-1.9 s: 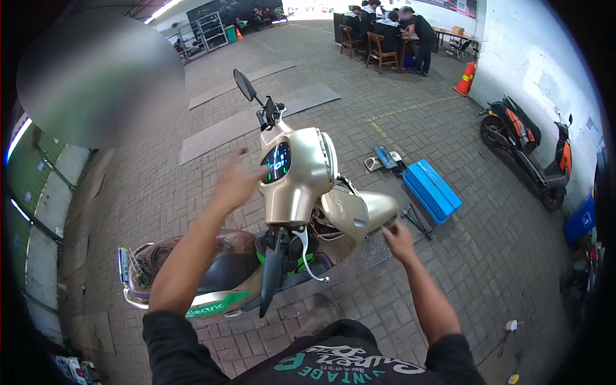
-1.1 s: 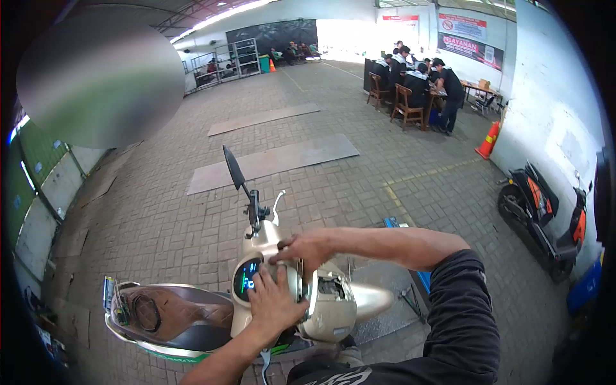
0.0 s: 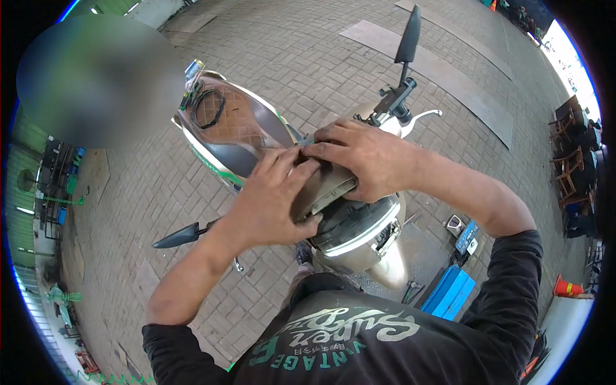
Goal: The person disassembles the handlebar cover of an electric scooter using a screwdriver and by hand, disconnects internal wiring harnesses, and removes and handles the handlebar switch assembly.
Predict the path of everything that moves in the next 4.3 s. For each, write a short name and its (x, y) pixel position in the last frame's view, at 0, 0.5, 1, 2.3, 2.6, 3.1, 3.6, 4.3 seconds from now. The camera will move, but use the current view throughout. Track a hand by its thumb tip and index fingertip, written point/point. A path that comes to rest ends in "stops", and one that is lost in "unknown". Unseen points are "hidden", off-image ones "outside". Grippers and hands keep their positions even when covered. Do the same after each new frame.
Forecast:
scooter handlebar with mirrors and headlight: (339, 197) (339, 197) (339, 197) (339, 197) (339, 197) (334, 195) (332, 193) (328, 187)
left hand: (304, 217)/(313, 157) (301, 217)/(315, 170) (256, 178)/(246, 196) (256, 177)/(243, 185) (315, 132)/(308, 128) (379, 113)/(382, 111) (390, 105)/(383, 115) (301, 144)/(300, 150)
right hand: (347, 195)/(309, 149) (346, 172)/(328, 154) (360, 185)/(336, 166) (331, 191)/(316, 174) (338, 203)/(318, 180) (342, 226)/(363, 214) (334, 182)/(344, 187) (332, 176)/(344, 178)

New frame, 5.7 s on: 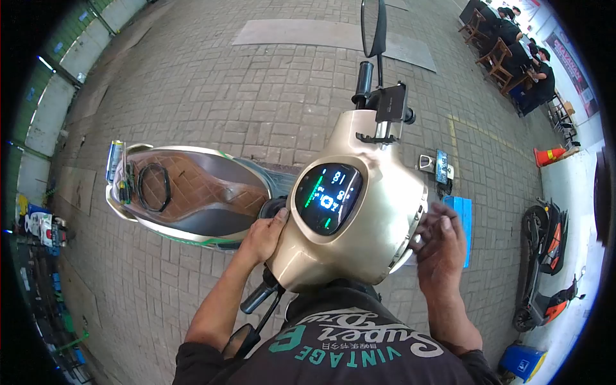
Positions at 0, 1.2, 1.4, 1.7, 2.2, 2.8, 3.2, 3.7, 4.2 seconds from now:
gold handlebar cover with display: (345, 207) (351, 209) (358, 208) (360, 209) (364, 206) (360, 206) (358, 211) (327, 216) (339, 198)
scooter handlebar with mirrors and headlight: (351, 212) (351, 212) (351, 212) (351, 212) (351, 212) (351, 212) (368, 223) (362, 224) (371, 221)
left hand: (283, 210)/(285, 231) (290, 219)/(280, 235) (289, 216)/(281, 235) (281, 214)/(279, 236) (281, 219)/(283, 239) (288, 217)/(286, 235) (348, 281)/(327, 229) (387, 256)/(398, 199) (382, 265)/(396, 202)
right hand: (433, 221)/(429, 205) (298, 145)/(312, 131) (329, 136)/(340, 123) (329, 135)/(341, 121) (329, 124)/(334, 116) (290, 101)/(296, 88) (416, 239)/(424, 217) (414, 223)/(431, 200) (412, 226)/(431, 201)

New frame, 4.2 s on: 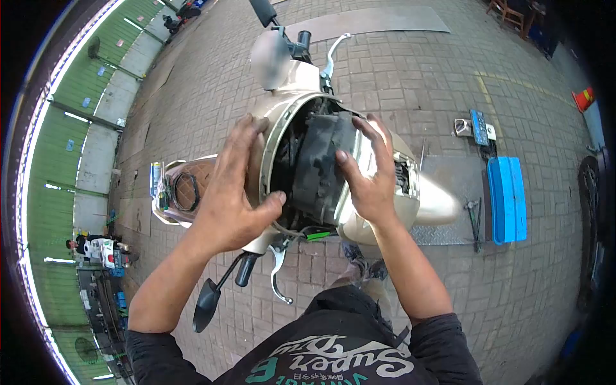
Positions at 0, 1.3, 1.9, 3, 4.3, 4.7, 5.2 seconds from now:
gold handlebar cover with display: (268, 149) (282, 174) (262, 143) (285, 107) (262, 105) (268, 107) (259, 100)
scooter handlebar with mirrors and headlight: (308, 166) (258, 217) (281, 151) (292, 120) (278, 118) (283, 120) (283, 118)
left hand: (278, 197)/(253, 122) (273, 220)/(259, 147) (290, 275)/(304, 269) (257, 86)/(262, 93) (248, 88)/(254, 92) (236, 100)/(247, 103) (246, 149)/(260, 135)
right hand: (336, 156)/(359, 121) (334, 227)/(360, 209) outside (266, 96)/(323, 115) (225, 120)/(273, 102) (256, 167)/(292, 165) (266, 178)/(291, 172)

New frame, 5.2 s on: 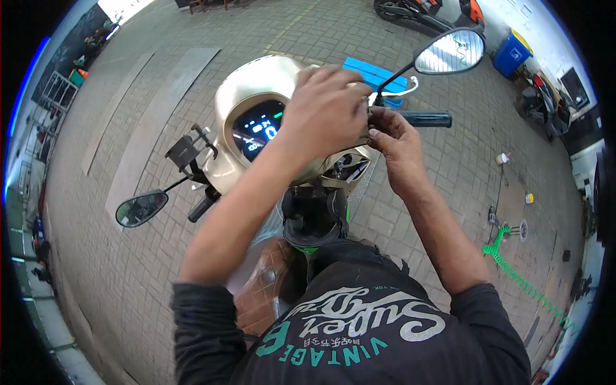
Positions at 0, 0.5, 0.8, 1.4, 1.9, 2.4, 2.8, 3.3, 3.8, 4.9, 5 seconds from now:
gold handlebar cover with display: (269, 120) (277, 117) (278, 121) (277, 124) (276, 133) (271, 125) (277, 122) (278, 128) (282, 133) (279, 128) (279, 128)
left hand: (361, 104)/(358, 86) (360, 144)/(377, 107) (364, 148)/(379, 129) (363, 155)/(375, 127) (361, 165)/(371, 146) (364, 137)/(370, 109) (366, 139)/(373, 117) (366, 139)/(375, 119) (368, 145)/(378, 129) (235, 384)/outside (237, 384)/outside
right hand: (370, 129)/(371, 112) (358, 161)/(358, 147) (335, 166)/(339, 151) (333, 156)/(334, 141) (314, 186)/(323, 168) (295, 163)/(311, 151) (304, 155)/(315, 151) (297, 164)/(311, 158) (312, 164)/(320, 154) (346, 255)/(348, 249) (351, 266)/(353, 261)

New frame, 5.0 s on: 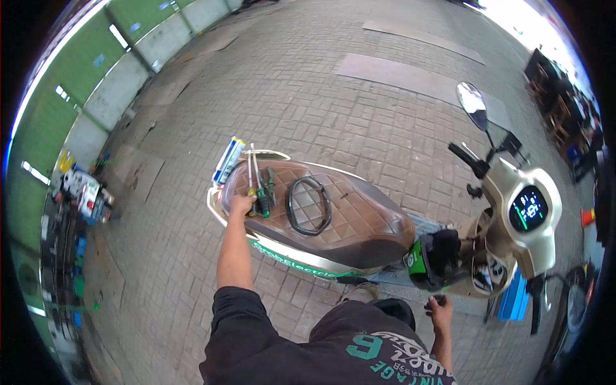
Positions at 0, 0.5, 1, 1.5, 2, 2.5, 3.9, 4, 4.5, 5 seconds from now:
gold handlebar cover with display: (527, 212) (527, 212) (530, 209) (528, 204) (533, 204) (535, 200) (535, 207) stops
yellow-handled screwdriver: (250, 183) (436, 291) (462, 310) (467, 290) (462, 303) (468, 298) (473, 287) (474, 286) (479, 274) (475, 264)
left hand: (253, 196)/(242, 197) (424, 302)/(438, 280) (528, 274)/(542, 283) (523, 268)/(531, 283) (526, 275)/(535, 279) (526, 272)/(532, 283) (526, 283)/(526, 285) stops
right hand: (431, 298)/(432, 299) (429, 314)/(453, 291) (443, 326)/(451, 326) (450, 306)/(456, 308) (443, 318)/(449, 320) (450, 312)/(456, 313) (454, 304)/(465, 304) (456, 303)/(468, 303) (464, 293)/(474, 292) (459, 282)/(465, 286)

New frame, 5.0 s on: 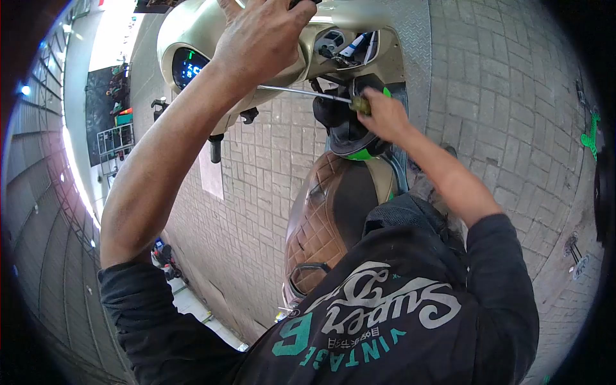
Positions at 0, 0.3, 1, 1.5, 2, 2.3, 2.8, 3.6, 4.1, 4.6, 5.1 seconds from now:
gold handlebar cover with display: (202, 50) (202, 48) (202, 52) (203, 49) (204, 53) (181, 68) (163, 70) (170, 75) (221, 58) (243, 130) (269, 151)
yellow-handled screwdriver: (327, 97) (327, 71) (322, 127) (329, 117) (329, 101) (301, 92) (413, 112) (493, 73) (528, 95) (532, 92) (523, 73)
left hand: (287, 28)/(298, 19) (286, 31)/(302, 20) (289, 31)/(300, 22) (287, 29)/(296, 20) (302, 33)/(303, 21) (278, 56)/(272, 30) (214, 40)/(180, 2) (169, 21)/(133, 28) (175, 0)/(176, 18) (296, 43)/(255, 88) (323, 200)/(305, 201)
right hand: (360, 114)/(366, 99) (352, 72)/(353, 55) (347, 159)/(351, 150) (367, 141)/(372, 128) (359, 117)/(361, 103) (332, 89)/(330, 73) (432, 138)/(436, 130) (514, 102)/(518, 95) (540, 121)/(541, 112) (539, 119)/(541, 114) (538, 102)/(539, 96)

